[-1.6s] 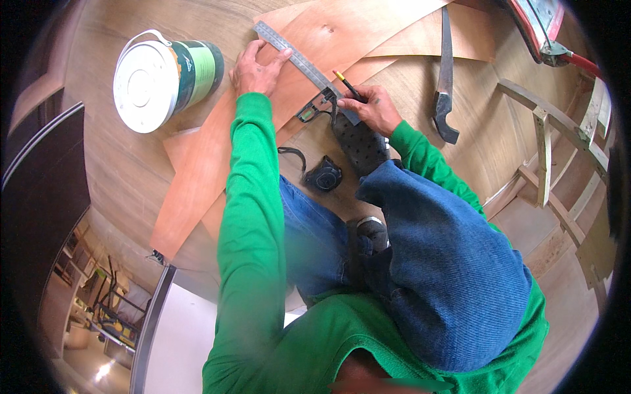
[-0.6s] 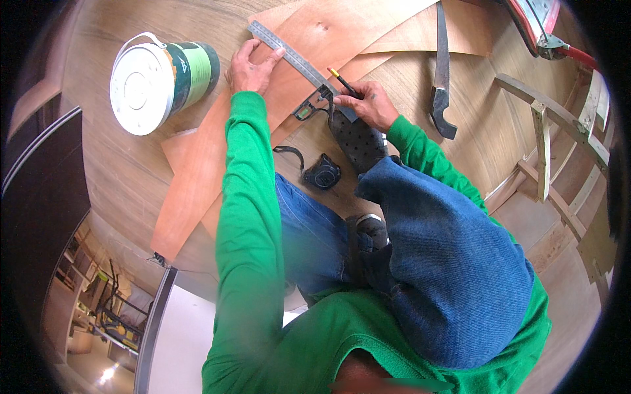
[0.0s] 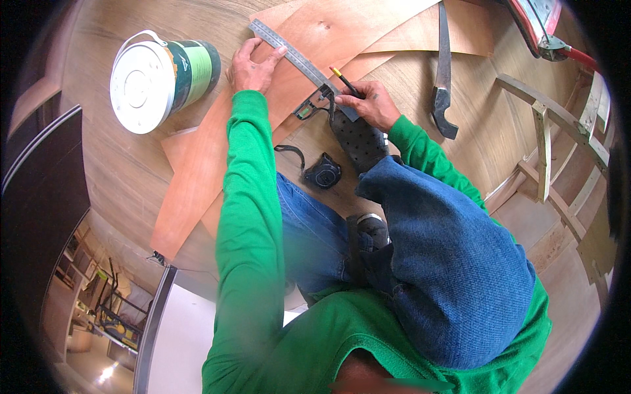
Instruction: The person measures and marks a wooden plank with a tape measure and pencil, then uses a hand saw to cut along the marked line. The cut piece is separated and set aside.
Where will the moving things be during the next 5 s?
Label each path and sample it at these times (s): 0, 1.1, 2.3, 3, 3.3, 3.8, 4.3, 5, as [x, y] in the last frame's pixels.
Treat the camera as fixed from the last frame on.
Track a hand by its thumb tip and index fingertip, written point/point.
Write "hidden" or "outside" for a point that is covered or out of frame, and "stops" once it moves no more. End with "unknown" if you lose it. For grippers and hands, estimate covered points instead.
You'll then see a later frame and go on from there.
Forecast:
long plywood plank: [277, 91] [277, 91] [277, 91] [277, 91] [277, 91] [265, 83] [273, 76] [255, 105]
metal combination square: [310, 73] [311, 70] [312, 69] [314, 71] [308, 67] [410, 95] [406, 80] [406, 80]
black and yellow pencil: [346, 83] [314, 29] [313, 32] [393, 103] [367, 102] [436, 154] [433, 123] [425, 79]
left hand: [285, 51]/[261, 41] [290, 50]/[260, 46] [290, 48]/[263, 44] [287, 49]/[259, 45] [279, 51]/[256, 50] [237, 89]/[213, 98] [231, 88]/[217, 106] [225, 110]/[204, 141]
right hand: [336, 100]/[338, 100] [299, 30]/[294, 27] [303, 36]/[294, 30] [377, 106]/[369, 98] [350, 102]/[352, 96] [427, 134]/[428, 129] [419, 102]/[418, 87] [433, 127]/[446, 115]

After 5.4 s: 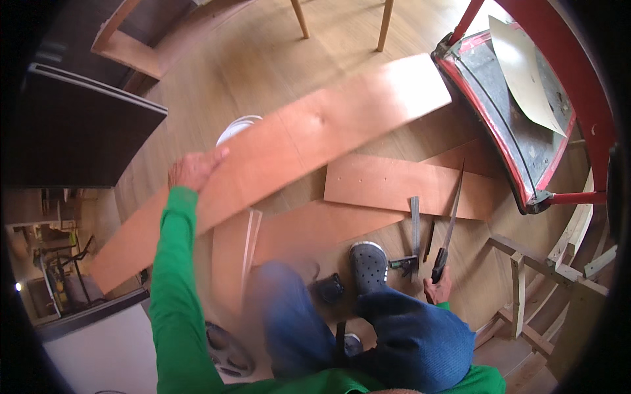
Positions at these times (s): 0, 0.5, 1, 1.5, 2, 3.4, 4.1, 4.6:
long plywood plank: [258, 158] [263, 143] [263, 147] [263, 155] [263, 143] stops
hand saw with black handle: [450, 229] [472, 176] [313, 100] [329, 105] [327, 102] [257, 76] [267, 92] [264, 86]
left hand: [227, 154]/[205, 171] [234, 143]/[200, 125] [244, 141]/[209, 131] [248, 149]/[225, 148] [256, 90]/[247, 96] [283, 119]/[271, 138] stops
right hand: [430, 278]/[439, 272] [488, 275]/[467, 276] [348, 159]/[365, 194] [352, 157]/[375, 189] [352, 161]/[374, 193] [282, 116]/[304, 162] [299, 160]/[319, 194] [294, 146]/[312, 183]

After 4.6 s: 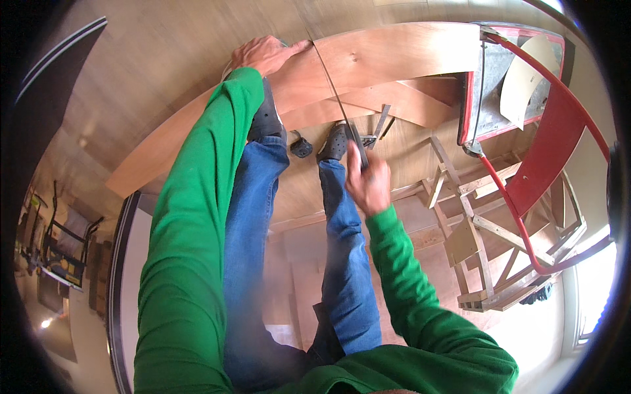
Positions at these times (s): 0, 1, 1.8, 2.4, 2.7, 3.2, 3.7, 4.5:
hand saw with black handle: [337, 98] [342, 103] [310, 32] [319, 52] [328, 70] [331, 77] [333, 85] [329, 78]
left hand: [306, 46]/[278, 56] [301, 93]/[290, 50] stops
right hand: [348, 142]/[353, 160] [356, 164]/[359, 175] [322, 72]/[331, 91] [327, 94]/[334, 112] [332, 107]/[341, 126] [337, 117]/[342, 130] [339, 125]/[344, 142] [337, 122]/[341, 137]

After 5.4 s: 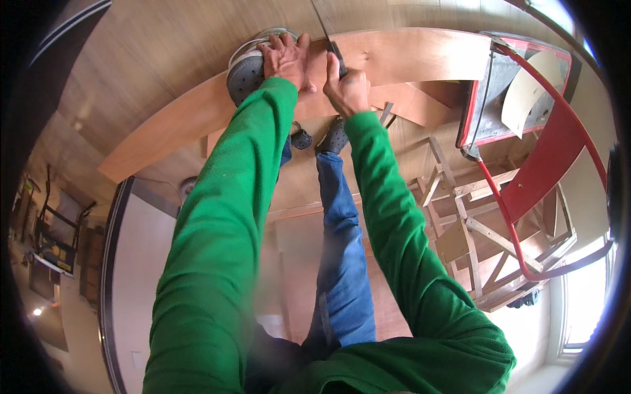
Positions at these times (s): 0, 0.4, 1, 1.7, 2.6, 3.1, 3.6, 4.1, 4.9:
hand saw with black handle: [324, 30] [333, 56] [324, 28] [349, 111] [329, 46] [327, 40] [326, 37] [327, 36] [352, 114]
right hand: [329, 74]/[337, 95] [343, 97]/[345, 109] [328, 68]/[337, 87] [351, 152]/[352, 160] [335, 90]/[342, 109] [333, 85]/[339, 105] [333, 80]/[340, 104] [337, 79]/[341, 96] [356, 159]/[357, 165]

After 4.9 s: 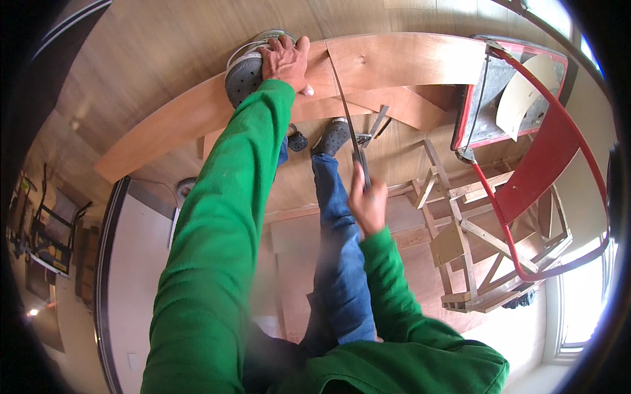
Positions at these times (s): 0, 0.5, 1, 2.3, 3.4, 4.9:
hand saw with black handle: [348, 116] [350, 120] [327, 51] [341, 95] [351, 126] [336, 72]
right hand: [352, 161]/[352, 167] [353, 158]/[350, 172] [330, 84]/[331, 101] [344, 145]/[346, 161] [352, 167]/[352, 173] [339, 113]/[342, 124]

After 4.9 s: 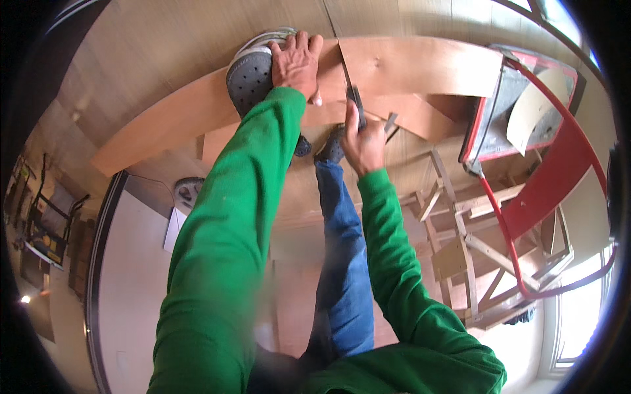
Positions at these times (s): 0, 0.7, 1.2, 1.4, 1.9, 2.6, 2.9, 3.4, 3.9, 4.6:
hand saw with black handle: [346, 74] [361, 137] [360, 134] [345, 68] [346, 73] [347, 85] [350, 92] [352, 104] [344, 74] [363, 154]
right hand: [348, 119]/[350, 130] [362, 193]/[361, 201] [360, 186]/[358, 194] [347, 110]/[350, 129] [346, 116]/[348, 134] [346, 129]/[345, 144] [351, 140]/[353, 157] [355, 148]/[354, 162] [345, 123]/[347, 139] [362, 205]/[361, 205]

